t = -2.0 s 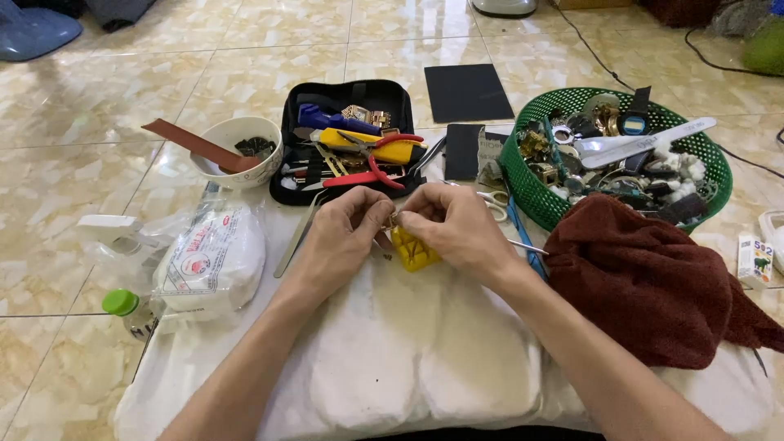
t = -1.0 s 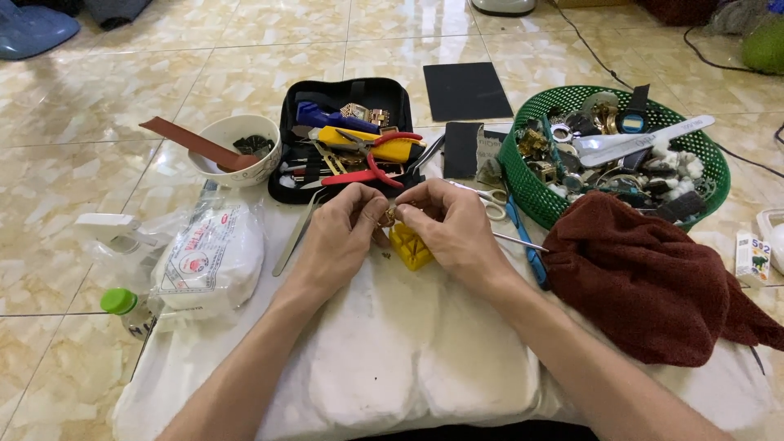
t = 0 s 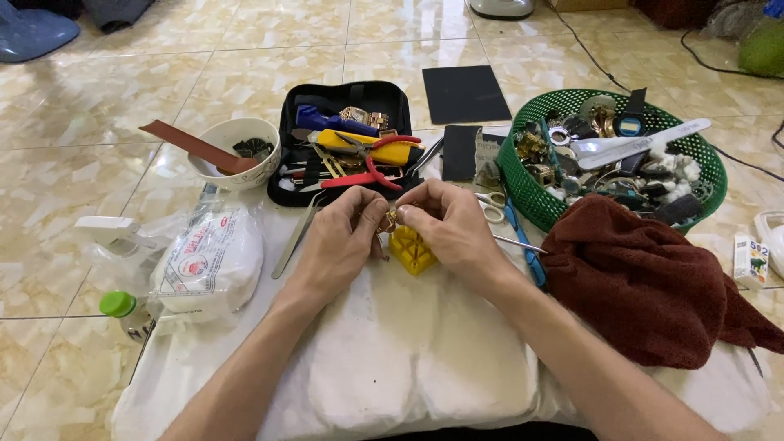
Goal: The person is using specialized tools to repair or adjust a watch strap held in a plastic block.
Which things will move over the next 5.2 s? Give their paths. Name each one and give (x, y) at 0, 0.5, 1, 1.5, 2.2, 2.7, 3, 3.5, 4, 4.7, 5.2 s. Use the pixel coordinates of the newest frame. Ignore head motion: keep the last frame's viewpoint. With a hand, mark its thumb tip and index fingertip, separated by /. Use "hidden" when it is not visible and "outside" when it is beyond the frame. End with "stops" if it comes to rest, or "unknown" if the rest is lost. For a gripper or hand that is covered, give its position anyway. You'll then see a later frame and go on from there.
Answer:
left hand: (383, 201)/(391, 213) (384, 202)/(390, 215) (380, 201)/(388, 213) (382, 202)/(390, 214) (385, 206)/(391, 219) (384, 206)/(388, 218) (385, 208)/(389, 217) (381, 202)/(390, 207) (388, 220)/(393, 202) stops

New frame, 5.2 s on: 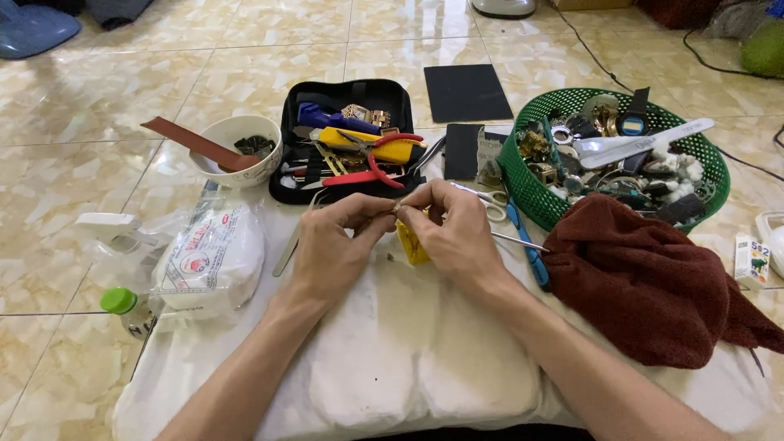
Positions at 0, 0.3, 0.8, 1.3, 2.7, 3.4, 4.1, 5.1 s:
left hand: (391, 217)/(399, 205) (393, 218)/(403, 206) (395, 220)/(402, 205) (391, 221)/(400, 204) (384, 211)/(398, 207) stops
right hand: (405, 216)/(399, 208) (406, 216)/(398, 207) (405, 214)/(400, 204) (404, 215)/(399, 206) (397, 217)/(391, 206) (397, 223)/(391, 209) (397, 215)/(397, 205) (388, 213)/(391, 208)

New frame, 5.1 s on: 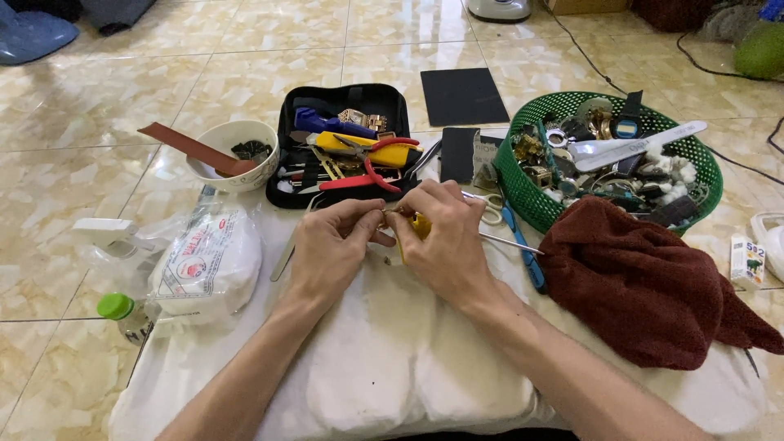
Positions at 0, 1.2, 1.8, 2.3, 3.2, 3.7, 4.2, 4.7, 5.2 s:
small watchmaker's hammer: (488, 236) (488, 236) (488, 236) (488, 236) (488, 236) (488, 236) (488, 236) (467, 224) (449, 201)
right hand: (385, 216)/(388, 212) (395, 213)/(387, 205) (394, 209)/(391, 198) (393, 210)/(391, 196) (392, 221)/(374, 205) (436, 243)/(418, 178) (410, 256)/(403, 168) (453, 222)/(450, 213) (444, 201)/(442, 199)

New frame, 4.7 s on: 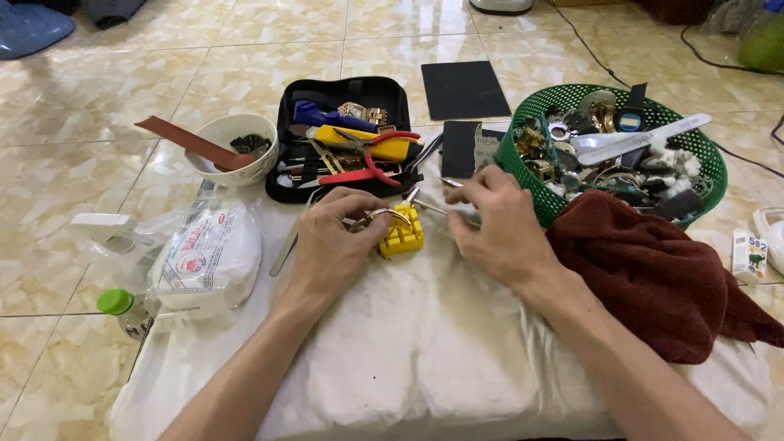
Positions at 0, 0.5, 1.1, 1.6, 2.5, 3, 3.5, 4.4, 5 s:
small watchmaker's hammer: (466, 218) (448, 194) (441, 187) (441, 191) (431, 196) (429, 198) (431, 194) (429, 191) (434, 184)
right hand: (452, 216)/(449, 207) (443, 195)/(441, 193) (445, 188)/(435, 184) (447, 190)/(437, 188) (435, 193)/(431, 195) (438, 197)/(428, 196) (440, 192)/(430, 190) (438, 191)/(429, 191) (444, 185)/(435, 185)

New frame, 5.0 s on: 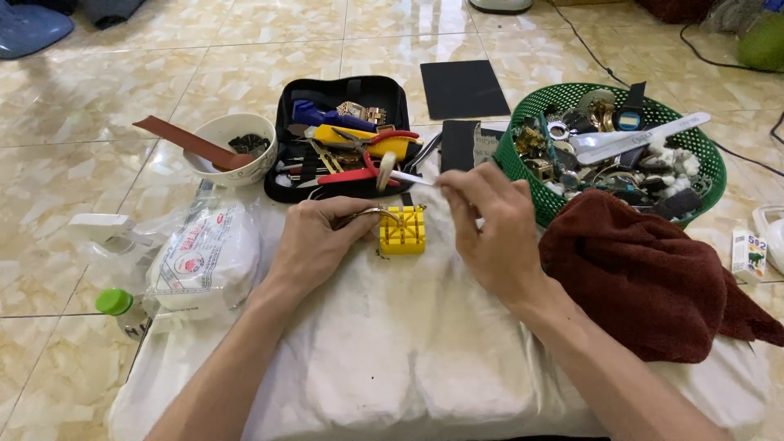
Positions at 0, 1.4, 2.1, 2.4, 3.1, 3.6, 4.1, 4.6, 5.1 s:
small watchmaker's hammer: (430, 183) (430, 186) (436, 178) (429, 182) (427, 193) (432, 185) (416, 187) (415, 190) (408, 192)
right hand: (441, 184)/(432, 185) (437, 191)/(431, 189) (451, 177)/(437, 176) (444, 187)/(430, 187) (434, 193)/(424, 193) (441, 187)/(433, 184) (392, 220)/(400, 214) (403, 210)/(402, 213) (397, 212)/(400, 214)

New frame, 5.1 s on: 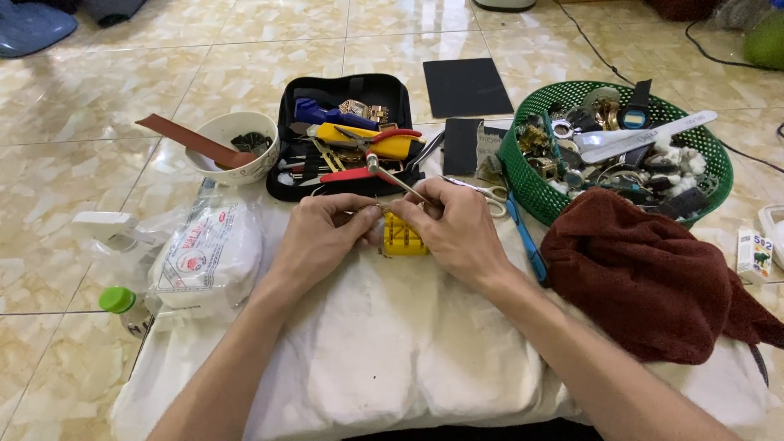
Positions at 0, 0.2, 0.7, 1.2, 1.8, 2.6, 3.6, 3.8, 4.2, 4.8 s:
yellow plastic strap holder block: (404, 234) (404, 234) (404, 234) (407, 229) (432, 206) (430, 207) (409, 218) stops
small watchmaker's hammer: (410, 190) (409, 192) (405, 198) (427, 187) (454, 180) (439, 204) (432, 207) (432, 205) (430, 185) (438, 190)
right hand: (399, 210)/(402, 211) (392, 208)/(397, 212) (386, 212)/(394, 214) (395, 232)/(418, 197) (430, 224)/(450, 182) (426, 225)/(445, 175) (417, 235)/(432, 187) (418, 235)/(431, 193) (443, 192)/(427, 182) (454, 188)/(442, 181)

